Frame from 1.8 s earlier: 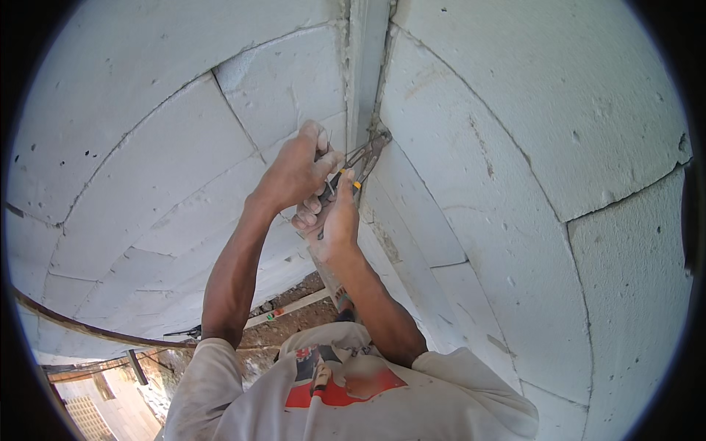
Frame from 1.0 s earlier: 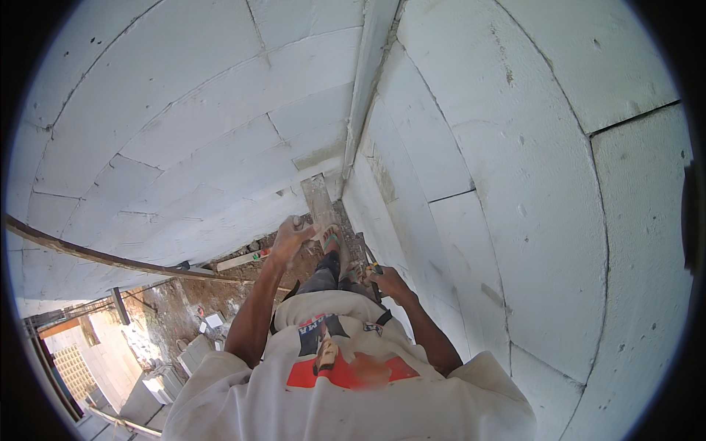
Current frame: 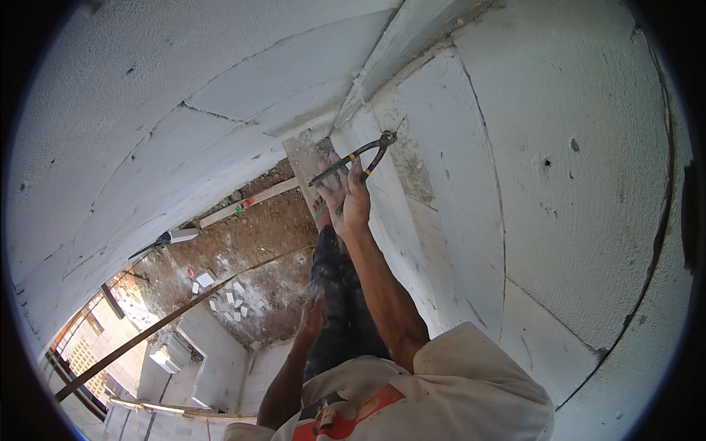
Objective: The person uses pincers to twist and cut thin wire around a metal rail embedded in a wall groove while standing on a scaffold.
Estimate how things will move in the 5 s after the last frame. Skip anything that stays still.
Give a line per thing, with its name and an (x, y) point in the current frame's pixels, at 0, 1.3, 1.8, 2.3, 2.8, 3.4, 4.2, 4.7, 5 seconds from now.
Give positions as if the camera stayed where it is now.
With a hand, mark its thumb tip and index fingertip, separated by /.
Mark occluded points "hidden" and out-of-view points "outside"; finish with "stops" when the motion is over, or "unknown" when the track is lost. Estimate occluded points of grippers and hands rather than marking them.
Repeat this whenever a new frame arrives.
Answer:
pincers with black and yellow handles: (362, 160) (368, 163) (339, 164) (381, 200) (377, 149) (377, 141) (417, 264) hidden hidden
bunch of thin wire scraps: hidden hidden hidden (330, 170) (345, 132) (356, 122) (297, 198) (268, 241) (248, 270)
twisted wire tie: (397, 127) (391, 136) (368, 112) (369, 136) (375, 124) (378, 115) hidden hidden hidden
left hand: (321, 297)/(324, 306) (316, 264)/(314, 279) (301, 265)/(301, 278) (351, 173)/(342, 159) (360, 125)/(359, 120) (362, 133)/(366, 116) (355, 250)/(354, 252) (285, 245)/(295, 253) (248, 261)/(262, 266)
right hand: (359, 169)/(352, 155) (349, 171)/(339, 174) (316, 193)/(305, 193) (373, 219)/(374, 203) (356, 173)/(355, 156) (347, 148)/(330, 148) (413, 289)/(403, 276) unknown

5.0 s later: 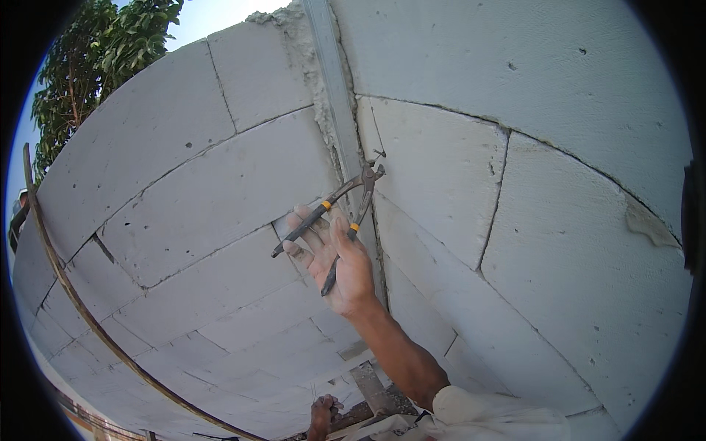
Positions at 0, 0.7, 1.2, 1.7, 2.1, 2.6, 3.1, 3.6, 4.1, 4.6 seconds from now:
pincers with black and yellow handles: (345, 209) (329, 186) (326, 150) (335, 187) (329, 173) (326, 171) (328, 147) (332, 164) (324, 156) (339, 204)
bunch of thin wire scraps: (327, 401) (313, 405) (301, 398) (308, 400) (308, 394) (307, 404) (303, 391) (296, 349) (314, 355) (292, 340)
left hand: (327, 395)/(335, 401) (309, 397)/(317, 403) (296, 389)/(303, 394) (305, 393)/(312, 397) (304, 385)/(310, 391) (302, 395)/(310, 400) (298, 381)/(305, 386) (296, 343)/(302, 350) (316, 345)/(321, 354) (294, 335)/(302, 338)
right hand: (341, 218)/(318, 203) (318, 184)/(306, 164) (309, 147)/(306, 125) (322, 186)/(307, 189) (298, 165)/(290, 159) (309, 155)/(293, 149) (311, 119)/(293, 131) (305, 143)/(290, 155) (301, 127)/(279, 141) (304, 212)/(311, 195)

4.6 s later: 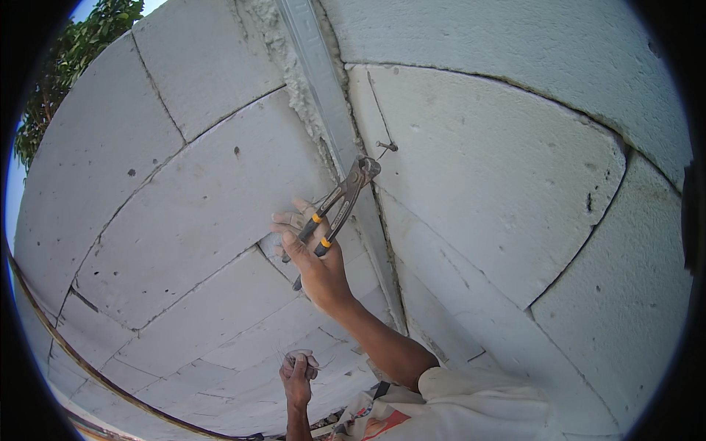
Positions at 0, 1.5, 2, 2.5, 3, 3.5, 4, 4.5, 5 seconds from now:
pincers with black and yellow handles: (334, 213) (351, 175) (359, 231) (326, 203) (324, 199) (326, 203) (359, 265) (376, 319) (382, 318)
bunch of thin wire scraps: (300, 359) (312, 257) (286, 286) (215, 227) (219, 226) (219, 231) (245, 211) (344, 157) (355, 150)
left hand: (301, 354)/(310, 356) (338, 254)/(338, 277) (308, 282)/(314, 297) (235, 211)/(241, 244) (235, 208)/(244, 240) (235, 215)/(247, 248) (281, 189)/(282, 193) (383, 149)/(383, 153) (385, 141)/(380, 154)
right hand: (290, 232)/(297, 204) (330, 186)/(326, 204) (343, 245)/(325, 249) (302, 199)/(281, 192) (291, 202)/(275, 194) (291, 216)/(284, 195) (333, 284)/(334, 256) (361, 333)/(359, 323) (365, 331)/(367, 323)

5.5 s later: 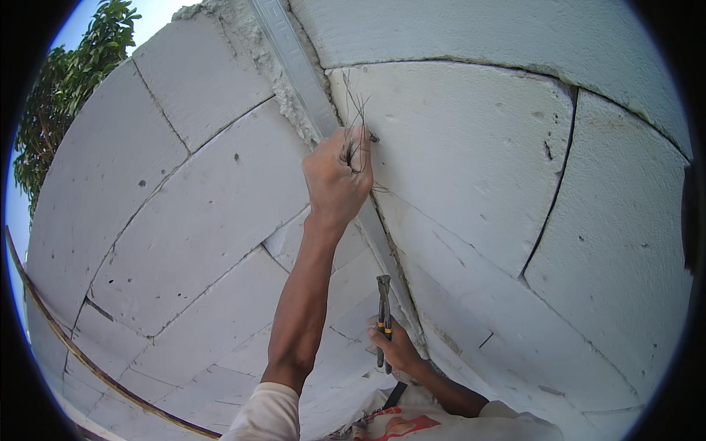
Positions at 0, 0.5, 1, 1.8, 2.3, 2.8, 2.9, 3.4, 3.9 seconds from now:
pincers with black and yellow handles: (384, 318) (384, 320) (399, 306) (399, 305) (400, 308) (395, 315) (392, 311) (396, 316) (385, 337)
bunch of thin wire scraps: (350, 148) (349, 160) (351, 159) (349, 166) (344, 175) (340, 171) (335, 164) (336, 180) (263, 153)
twisted wire tie: (372, 136) (371, 138) (370, 139) (366, 138) (362, 142) (360, 139) (358, 134) (357, 144) (295, 133)
left hand: (366, 132)/(361, 146) (365, 135)/(357, 159) (364, 132)/(363, 144) (356, 143)/(357, 161) (353, 143)/(352, 152) (347, 135)/(350, 141) (344, 132)/(347, 141) (342, 137)/(343, 149) (275, 126)/(288, 144)
right hand: (370, 332)/(370, 326) (372, 337)/(373, 331) (387, 321)/(388, 318) (390, 322)/(389, 321) (390, 320)/(393, 322) (386, 325)/(388, 326) (385, 324)/(388, 325) (389, 329)/(392, 329) (386, 349)/(389, 351)

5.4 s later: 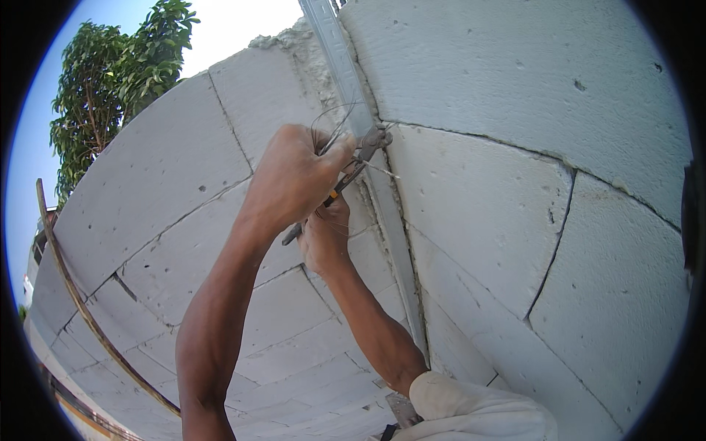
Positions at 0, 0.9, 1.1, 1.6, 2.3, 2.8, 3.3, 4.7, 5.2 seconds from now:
pincers with black and yellow handles: (342, 185) (361, 159) (362, 160) (386, 377) (376, 422) (358, 426) (343, 422) outside outside
bunch of thin wire scraps: (325, 141) (336, 133) (341, 137) (362, 374) outside outside outside outside outside
left hand: (352, 142)/(339, 173) (360, 140)/(344, 167) (360, 140)/(343, 167) (376, 375)/(368, 388) outside outside outside/(333, 440) outside outside
right hand: (304, 186)/(304, 181) (315, 156)/(306, 159) (318, 157)/(308, 161) (385, 385)/(390, 398) (374, 436)/(386, 440) outside/(361, 440) (346, 438)/(348, 437) outside outside

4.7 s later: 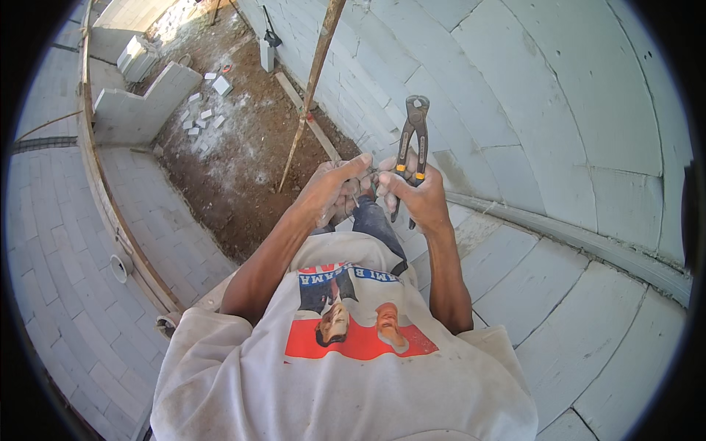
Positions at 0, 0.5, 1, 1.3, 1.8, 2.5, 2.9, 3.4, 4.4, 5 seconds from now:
pincers with black and yellow handles: (411, 158) (392, 168) (379, 167) (380, 167) (393, 183) (392, 175) (394, 176) (399, 185) (413, 191) (436, 199)
bunch of thin wire scraps: (364, 174) (335, 178) (325, 194) (316, 178) (333, 186) (343, 179) (335, 181) (334, 184) (335, 186) (354, 189)
left hand: (365, 153)/(369, 180) (348, 185)/(343, 187) (328, 187)/(319, 182) (321, 179)/(314, 173) (333, 182)/(348, 178) (334, 182)/(347, 163) (341, 189)/(352, 182) (353, 192)/(360, 188) (360, 192)/(361, 194) (370, 190)/(369, 189)
right hand: (383, 176)/(385, 168) (358, 188)/(361, 178) (344, 187)/(346, 178) (344, 179)/(347, 168) (354, 193)/(359, 180) (359, 185)/(364, 170) (363, 191)/(369, 171) (370, 198)/(373, 184) (375, 207)/(384, 195) (383, 202)/(411, 192)

